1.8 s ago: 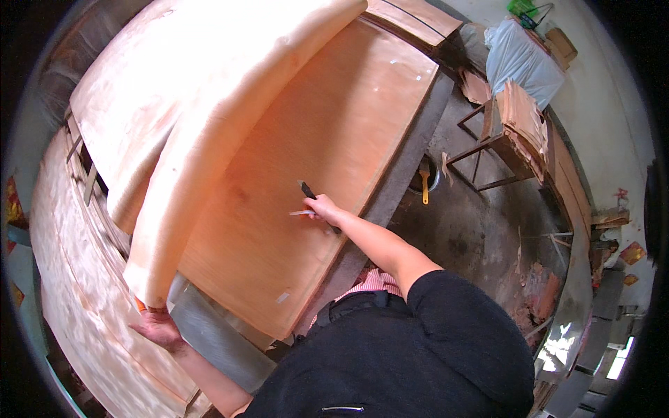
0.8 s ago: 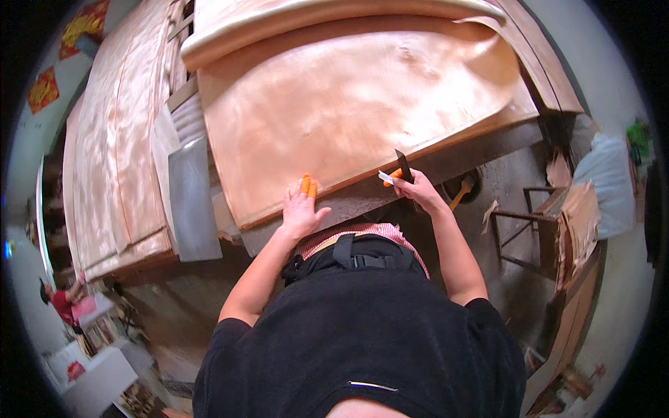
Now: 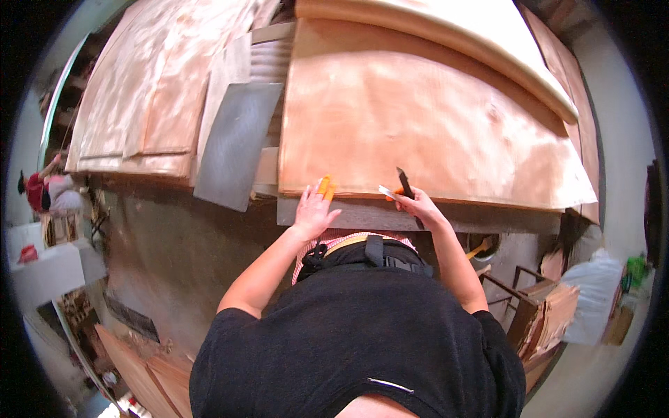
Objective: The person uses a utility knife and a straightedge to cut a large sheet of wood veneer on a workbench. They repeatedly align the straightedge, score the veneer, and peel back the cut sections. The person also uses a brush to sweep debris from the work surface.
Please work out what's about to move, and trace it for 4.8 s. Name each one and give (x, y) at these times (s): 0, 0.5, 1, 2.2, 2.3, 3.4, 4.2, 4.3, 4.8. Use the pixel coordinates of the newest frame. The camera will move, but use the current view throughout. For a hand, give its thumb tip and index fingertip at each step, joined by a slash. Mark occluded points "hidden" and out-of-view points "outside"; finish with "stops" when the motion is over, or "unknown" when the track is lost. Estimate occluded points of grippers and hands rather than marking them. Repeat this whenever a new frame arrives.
black utility knife: (408, 190) (455, 220) (481, 248) (503, 186) (502, 187) (512, 160) (505, 159) (517, 154) (542, 238)
short white tape strip: (387, 192) (436, 219) (471, 248) (493, 190) (492, 191) (505, 166) (527, 212) (529, 217) (538, 241)
left hand: (340, 214)/(332, 186) (382, 200)/(380, 175) (406, 203)/(388, 174) (492, 214)/(486, 191) (494, 216)/(488, 192) (501, 213)/(498, 193) (494, 185)/(490, 164) (500, 185)/(494, 162) (501, 177)/(493, 154)
right hand: (394, 197)/(390, 200) (443, 226)/(440, 224) (476, 251)/(475, 252) (498, 195)/(496, 197) (498, 195)/(495, 196) (509, 169)/(508, 172) (502, 156)/(500, 157) (515, 155)/(512, 154) (539, 240)/(535, 238)

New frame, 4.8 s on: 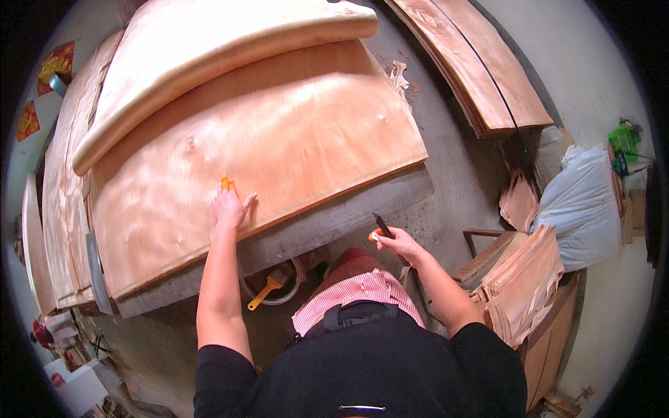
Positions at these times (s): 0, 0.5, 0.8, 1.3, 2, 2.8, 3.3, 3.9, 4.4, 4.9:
black utility knife: (385, 229) (395, 185) (407, 143) (420, 123) (431, 119) (421, 91) (427, 107) (431, 116) (457, 147) (430, 135)
large wood veneer sheet: (219, 52) (219, 52) (219, 52) (219, 52) (251, 62) (262, 100) (247, 91) (277, 142) (275, 160) (278, 152)
short white tape strip: (376, 237) (387, 193) (397, 149) (406, 121) (421, 113) hidden hidden (419, 121) (443, 146) (415, 128)
left hand: (254, 196)/(229, 179) (252, 205)/(228, 185) (249, 214)/(225, 192) (240, 134)/(226, 118) (308, 62)/(310, 39) (336, 82)/(313, 66) (346, 33)/(326, 25) (376, 163)/(350, 169) (371, 191)/(350, 174) (375, 189)/(354, 168)
right hand: (377, 235)/(373, 235) (392, 195)/(382, 191) (401, 147)/(392, 149) (409, 119)/(405, 121) (423, 112)/(420, 114) (414, 82)/(410, 83) (407, 80)/(401, 83) (420, 114)/(414, 116) (446, 144)/(441, 144) (419, 125)/(416, 127)

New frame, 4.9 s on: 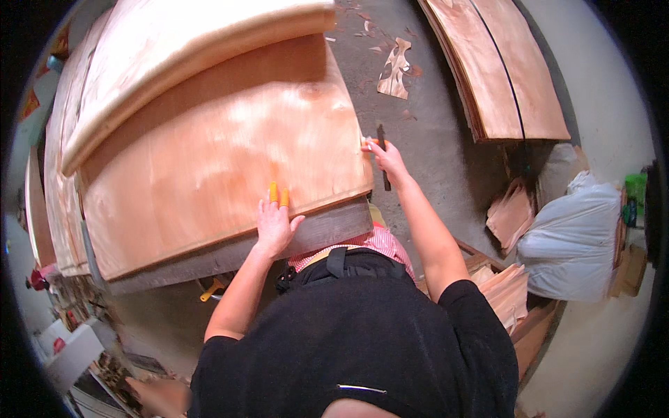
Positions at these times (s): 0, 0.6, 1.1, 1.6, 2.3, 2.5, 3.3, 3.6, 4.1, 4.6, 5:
black utility knife: (384, 156) (387, 132) (393, 160) (381, 158) (317, 182) (295, 184) (351, 185) (389, 201) (470, 200) (470, 167) (460, 112)
short white tape strip: (366, 145) (379, 121) (384, 149) (375, 160) (311, 194) hidden hidden hidden (276, 206) stops
left hand: (302, 220)/(283, 195) (348, 210)/(340, 180) (366, 205)/(361, 175) (333, 211)/(319, 180) (312, 239)/(290, 215) (308, 239)/(281, 219) (304, 229)/(285, 207) (305, 221)/(280, 200) (284, 209)/(259, 215) (286, 106)/(262, 106) unknown
right hand: (371, 143)/(369, 143) (378, 128)/(370, 126) (382, 156)/(377, 153) (371, 164)/(369, 165) (314, 193)/(316, 191) (295, 198)/(296, 193) (346, 197)/(351, 193) (383, 208)/(381, 206) (462, 195)/(457, 195) (465, 164)/(459, 163) (470, 132)/(466, 133)

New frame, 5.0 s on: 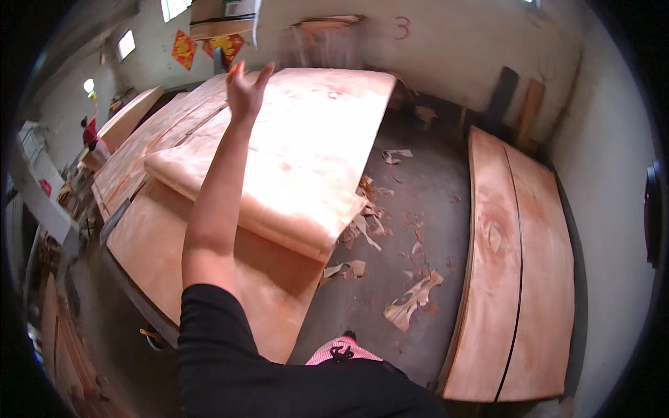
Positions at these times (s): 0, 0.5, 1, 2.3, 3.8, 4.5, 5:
black utility knife: (414, 372) (437, 310) (432, 280) (393, 236) (345, 328) (281, 358) (269, 347)
long white tape strip: (256, 26) (256, 26) (259, 34) (361, 197) (349, 342) (268, 367) (280, 366)
left hand: (270, 70)/(246, 65) (275, 48)/(248, 55) (263, 53)/(262, 56) (374, 212)/(378, 211) (250, 369)/(244, 369) (251, 365)/(231, 356) (253, 368)/(247, 358)
right hand: (422, 389)/(419, 388) (433, 318)/(428, 316) (432, 287)/(426, 287) (380, 239)/(378, 250) (342, 336)/(346, 337) (280, 366)/(281, 370) (263, 354)/(268, 357)

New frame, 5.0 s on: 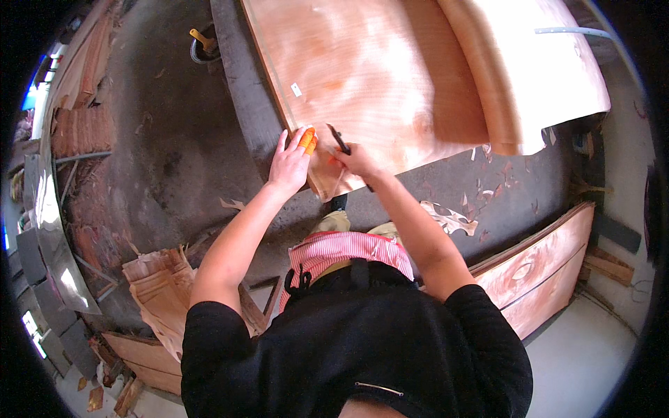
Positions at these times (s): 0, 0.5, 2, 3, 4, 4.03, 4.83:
black utility knife: (346, 150) (414, 229) (406, 230) (347, 171) (349, 171) (354, 172) (383, 184)
large wood veneer sheet: (350, 63) (350, 63) (381, 65) (373, 74) (386, 75) stops
long white tape strip: (339, 182) (400, 216) (393, 220) (335, 169) (339, 190) (345, 190) (368, 198)
left hand: (308, 159)/(310, 143) (312, 189)/(323, 168) (313, 151)/(320, 145) (318, 165)/(315, 152) (315, 180)/(321, 160) (316, 180)/(322, 160) (342, 192)/(350, 162)
right hand: (332, 153)/(332, 158) (404, 221)/(403, 229) (397, 227)/(392, 231) (338, 178)/(336, 181) (346, 180)/(347, 185) (351, 182)/(350, 188) (375, 191)/(372, 192)

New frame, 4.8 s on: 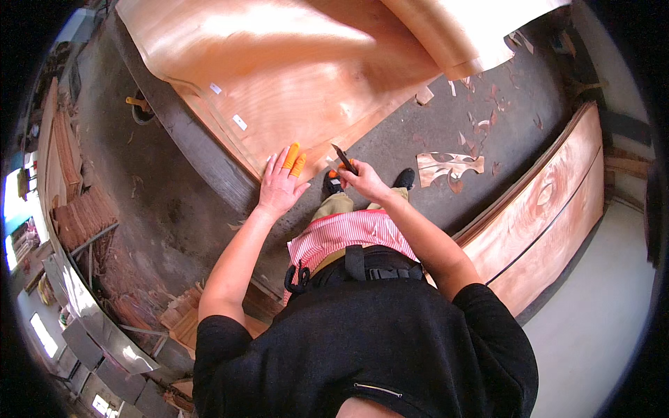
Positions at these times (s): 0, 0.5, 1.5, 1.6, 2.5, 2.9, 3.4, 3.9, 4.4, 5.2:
black utility knife: (346, 161) (342, 158) (397, 164) (404, 188) (331, 262) (161, 187) (84, 120) (78, 74) (92, 55) (152, 21)
long white tape strip: (336, 181) (327, 160) (389, 169) (397, 190) (317, 255) (165, 211) (85, 138) (75, 88) (83, 77) (134, 52)
left hand: (308, 185)/(302, 154) (305, 186)/(302, 162) (296, 163)/(290, 146) (276, 164)/(264, 139) (224, 239)/(224, 223) (159, 220)/(161, 210) (106, 180)/(108, 174) (84, 134)/(88, 129) (92, 65)/(98, 61) (130, 45)/(141, 22)
right hand: (340, 171)/(339, 173) (334, 166)/(333, 168) (389, 174)/(387, 176) (395, 200)/(393, 199) (318, 264)/(319, 260) (158, 196)/(161, 193) (81, 132)/(88, 135) (72, 85)/(77, 89) (88, 60)/(92, 62) (144, 26)/(146, 30)

